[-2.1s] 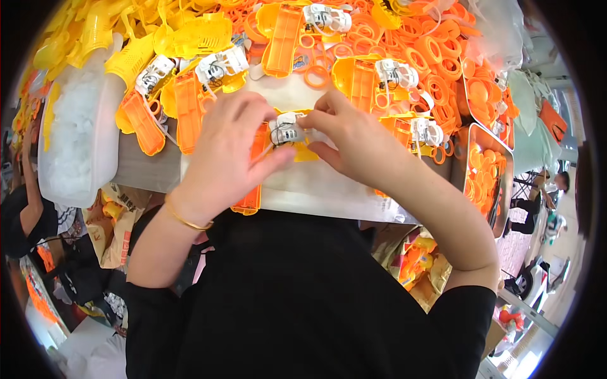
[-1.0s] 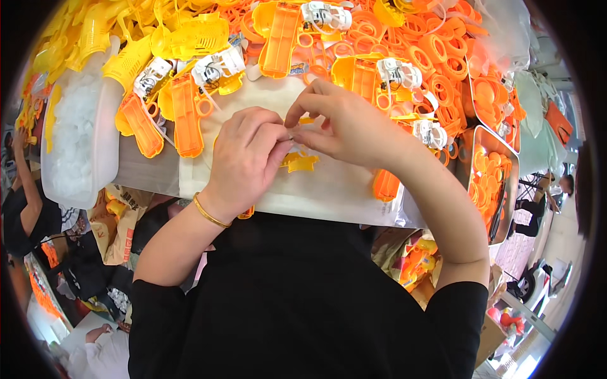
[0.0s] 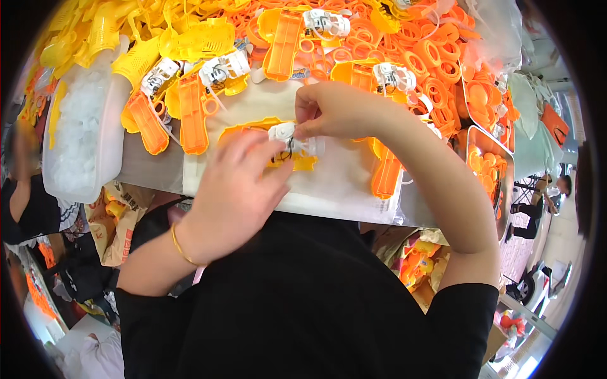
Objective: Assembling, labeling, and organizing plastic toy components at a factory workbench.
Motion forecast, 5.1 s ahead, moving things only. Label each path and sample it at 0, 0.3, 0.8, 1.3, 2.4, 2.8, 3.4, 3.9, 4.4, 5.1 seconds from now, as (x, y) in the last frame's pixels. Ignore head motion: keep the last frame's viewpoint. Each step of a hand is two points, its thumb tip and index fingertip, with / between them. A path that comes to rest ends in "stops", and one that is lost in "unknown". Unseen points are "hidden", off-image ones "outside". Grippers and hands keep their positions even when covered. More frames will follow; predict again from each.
yellow and orange toy gun assembly: (272, 147) (269, 158) (270, 158) (272, 158) (281, 145) (236, 200) (291, 132) (276, 155) (286, 140) (286, 140)
left hand: (278, 181)/(279, 167) (290, 147)/(284, 132) (288, 151)/(290, 139) (287, 149)/(287, 140) (302, 149)/(304, 120) (253, 194)/(256, 157) (318, 127)/(316, 96) (294, 155)/(293, 117) (330, 74)/(331, 49) (250, 140)/(249, 111)
right hand: (298, 138)/(309, 126) (302, 131)/(310, 122) (315, 141)/(319, 130) (307, 127)/(306, 118) (337, 112)/(332, 102) (315, 133)/(315, 123) (409, 53)/(408, 48) (360, 41)/(362, 35) (391, 50)/(389, 42) (304, 149)/(302, 140)

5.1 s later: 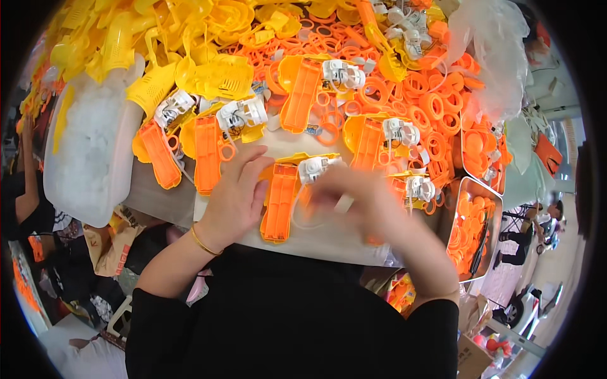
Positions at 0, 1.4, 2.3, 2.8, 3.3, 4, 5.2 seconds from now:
orange battery pack: hidden hidden hidden hidden hidden (480, 225) (501, 232)
left hand: (265, 186)/(269, 160) (299, 200)/(291, 178) (301, 193)/(293, 174) (250, 194)/(259, 165) (243, 208)/(243, 165) (275, 204)/(284, 182) (379, 221)/(407, 178)
right hand: (317, 205)/(316, 196) (308, 229)/(314, 221) (305, 222)/(307, 212) (316, 239)/(321, 208) (305, 203)/(310, 154) (472, 233)/(482, 232) (490, 227)/(490, 224)

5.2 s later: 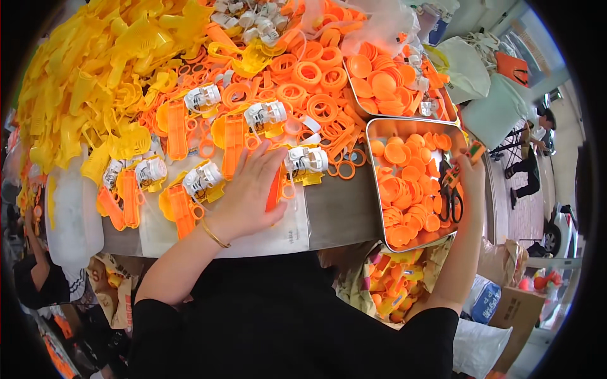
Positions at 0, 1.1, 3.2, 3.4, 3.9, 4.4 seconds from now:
orange battery pack: (471, 155) (271, 117) (223, 82) (226, 86) (233, 64) (175, 70)
left hand: (285, 203)/(284, 150) (291, 196)/(265, 142) (253, 158)/(212, 124) (251, 158)/(211, 120) (203, 138)/(162, 112) (196, 132)/(165, 118)
right hand: (454, 157)/(455, 155) (260, 116)/(272, 112) (212, 88)/(225, 85) (214, 87)/(232, 86) (220, 63)/(227, 59) (166, 70)/(176, 63)

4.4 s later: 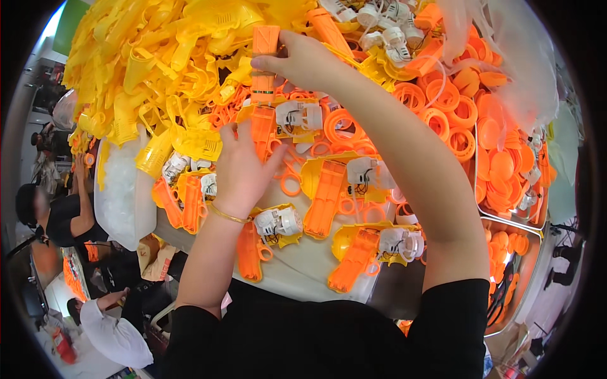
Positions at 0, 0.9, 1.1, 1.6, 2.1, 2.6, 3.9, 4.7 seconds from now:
orange battery pack: (265, 64) (262, 68) (268, 69) (266, 68) (273, 54) (242, 171) (287, 139) (201, 137)
left hand: (283, 149)/(246, 120) (281, 150)/(248, 123) (280, 150)/(247, 123) (280, 149)/(247, 124) (272, 155)/(236, 120) (280, 249)/(230, 210) (223, 224)/(198, 203) (220, 207)/(192, 187)
right hand: (251, 65)/(266, 51) (251, 67)/(268, 60) (255, 64)/(268, 60) (255, 63)/(268, 58) (260, 55)/(275, 48) (229, 177)/(242, 159) (273, 139)/(285, 123) (190, 140)/(204, 125)

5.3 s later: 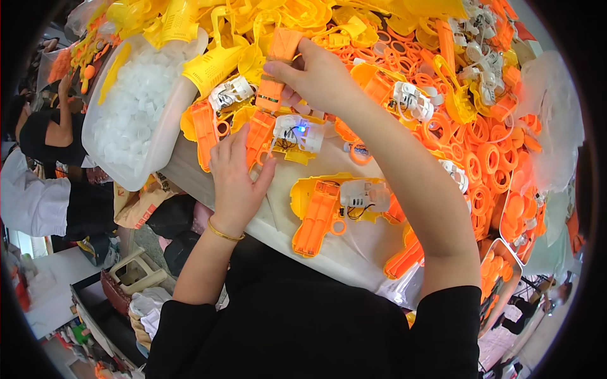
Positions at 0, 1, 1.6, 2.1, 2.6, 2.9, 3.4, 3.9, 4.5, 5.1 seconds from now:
orange battery pack: (277, 70) (274, 112) (201, 75) (202, 82) (198, 65) (476, 51) (539, 214) hidden hidden hidden
yellow and orange toy gun assembly: (211, 116) (210, 123) (215, 137) (217, 138) (221, 132) (215, 128) (209, 130) stops
left hand: (272, 161)/(246, 126) (229, 147)/(207, 148) (229, 159)/(204, 145) (228, 160)/(205, 145) (228, 155)/(205, 142) (216, 155)/(198, 141) (265, 192)/(260, 176) (332, 227)/(346, 219) (339, 220)/(347, 205) (352, 198)/(349, 193)
right hand: (267, 69)/(282, 62) (260, 104)/(267, 97) (189, 81)/(211, 63) (190, 88)/(213, 69) (193, 75)/(213, 52) (468, 53)/(467, 42) (531, 221)/(536, 223) (447, 236)/(453, 221) (377, 205)/(377, 197) (370, 194)/(373, 185)

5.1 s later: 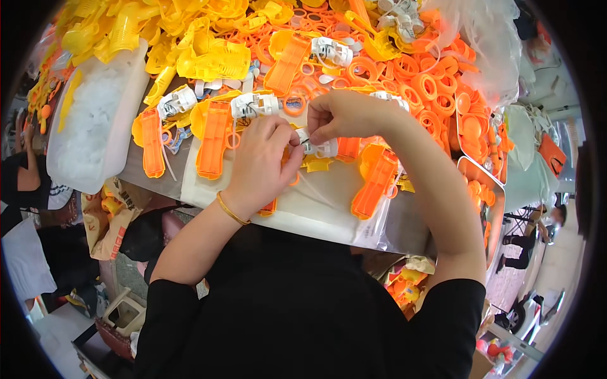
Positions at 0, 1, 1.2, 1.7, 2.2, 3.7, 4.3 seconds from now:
left hand: (297, 149)/(292, 143) (302, 153)/(302, 145) (302, 151)/(302, 145) (295, 168)/(304, 155) (309, 154)/(301, 149) (305, 158)/(303, 150) (311, 157)/(306, 138)
right hand: (314, 141)/(315, 134) (314, 142)/(317, 129) (316, 142)/(319, 127) (326, 156)/(327, 145) (320, 144)/(321, 139) (316, 146)/(322, 138) (332, 141)/(342, 137)

